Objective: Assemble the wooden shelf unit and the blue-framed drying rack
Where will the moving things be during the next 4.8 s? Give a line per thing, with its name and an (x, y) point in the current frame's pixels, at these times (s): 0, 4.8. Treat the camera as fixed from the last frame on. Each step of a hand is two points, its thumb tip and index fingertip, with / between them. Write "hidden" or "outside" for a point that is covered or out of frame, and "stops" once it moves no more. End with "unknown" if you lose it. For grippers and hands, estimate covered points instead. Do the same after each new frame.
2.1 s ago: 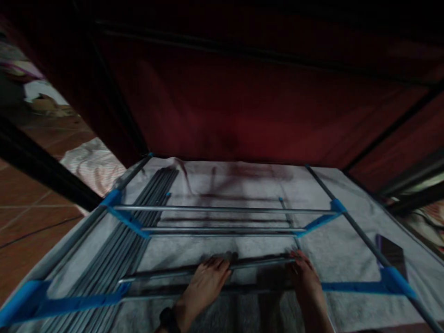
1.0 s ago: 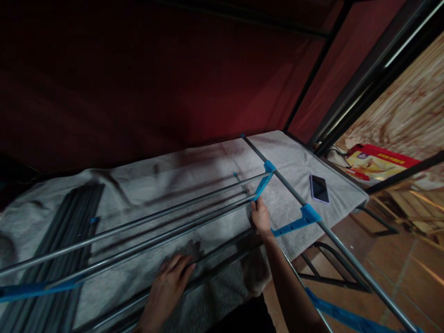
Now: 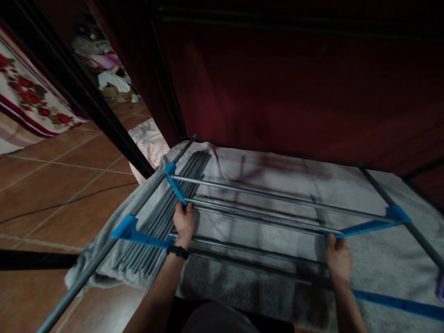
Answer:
silver metal rod: (253, 251) (253, 240)
left hand: (189, 204)/(188, 202) (218, 233)/(221, 228)
right hand: (331, 237)/(329, 240) (342, 253)/(335, 254)

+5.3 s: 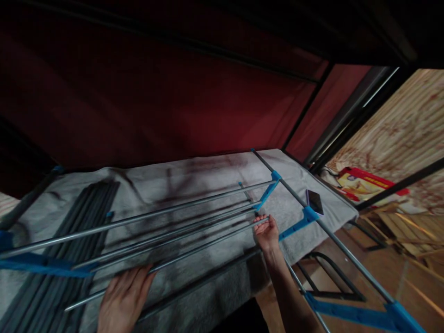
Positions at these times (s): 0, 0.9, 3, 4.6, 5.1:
silver metal rod: (194, 251) (194, 249) (206, 245) (195, 250) (196, 255)
left hand: (141, 284)/(155, 274) (139, 282)/(158, 271) (146, 278)/(155, 264) (136, 286)/(157, 271) unknown
right hand: (268, 215)/(267, 218) (265, 211)/(263, 215) (258, 218)/(261, 218) (274, 213)/(269, 217) (271, 217)/(271, 227)

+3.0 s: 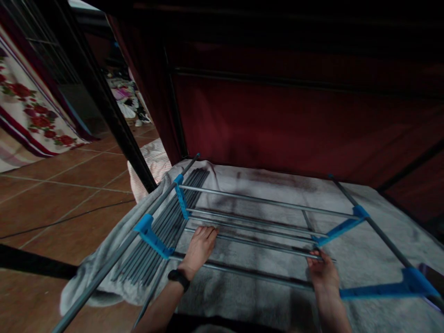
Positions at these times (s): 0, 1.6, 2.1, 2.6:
silver metal rod: (255, 243) (248, 240) (246, 246) (250, 250)
right hand: (318, 252)/(322, 253) (344, 253)/(336, 255) (339, 258)/(336, 269) (334, 262)/(333, 269)

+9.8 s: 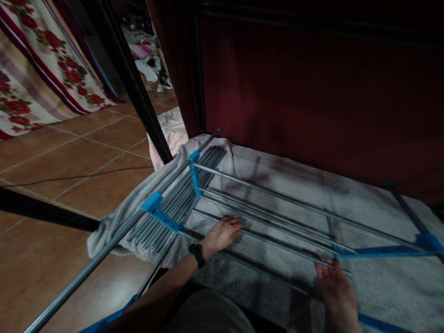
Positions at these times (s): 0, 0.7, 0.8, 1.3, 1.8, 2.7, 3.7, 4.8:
silver metal rod: (264, 240) (260, 237) (258, 236) (257, 232) (258, 231) (257, 231) (256, 230) (263, 230)
left hand: (240, 233)/(244, 232) (240, 233)/(243, 231) (240, 232)/(244, 231) (241, 228)/(242, 226) stops
right hand: (334, 266)/(335, 267) (337, 263)/(336, 265) (337, 262)/(336, 264) (341, 259)/(340, 264) (334, 255)/(335, 258) (332, 256)/(331, 258) (332, 255)/(333, 261) (371, 257)/(360, 259)

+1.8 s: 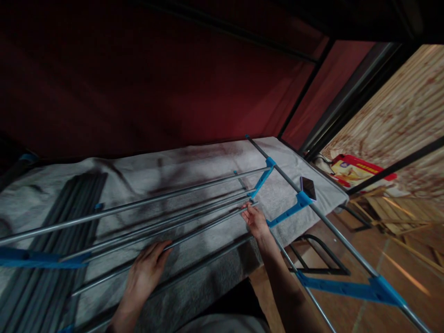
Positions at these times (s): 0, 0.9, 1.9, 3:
right hand: (247, 204)/(250, 205) (246, 206)/(248, 208) (246, 206)/(249, 208) (258, 192)/(257, 196)

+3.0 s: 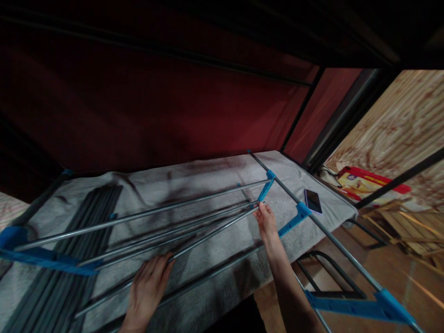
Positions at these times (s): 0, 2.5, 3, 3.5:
right hand: (261, 203)/(260, 208) (253, 214)/(257, 209) stops

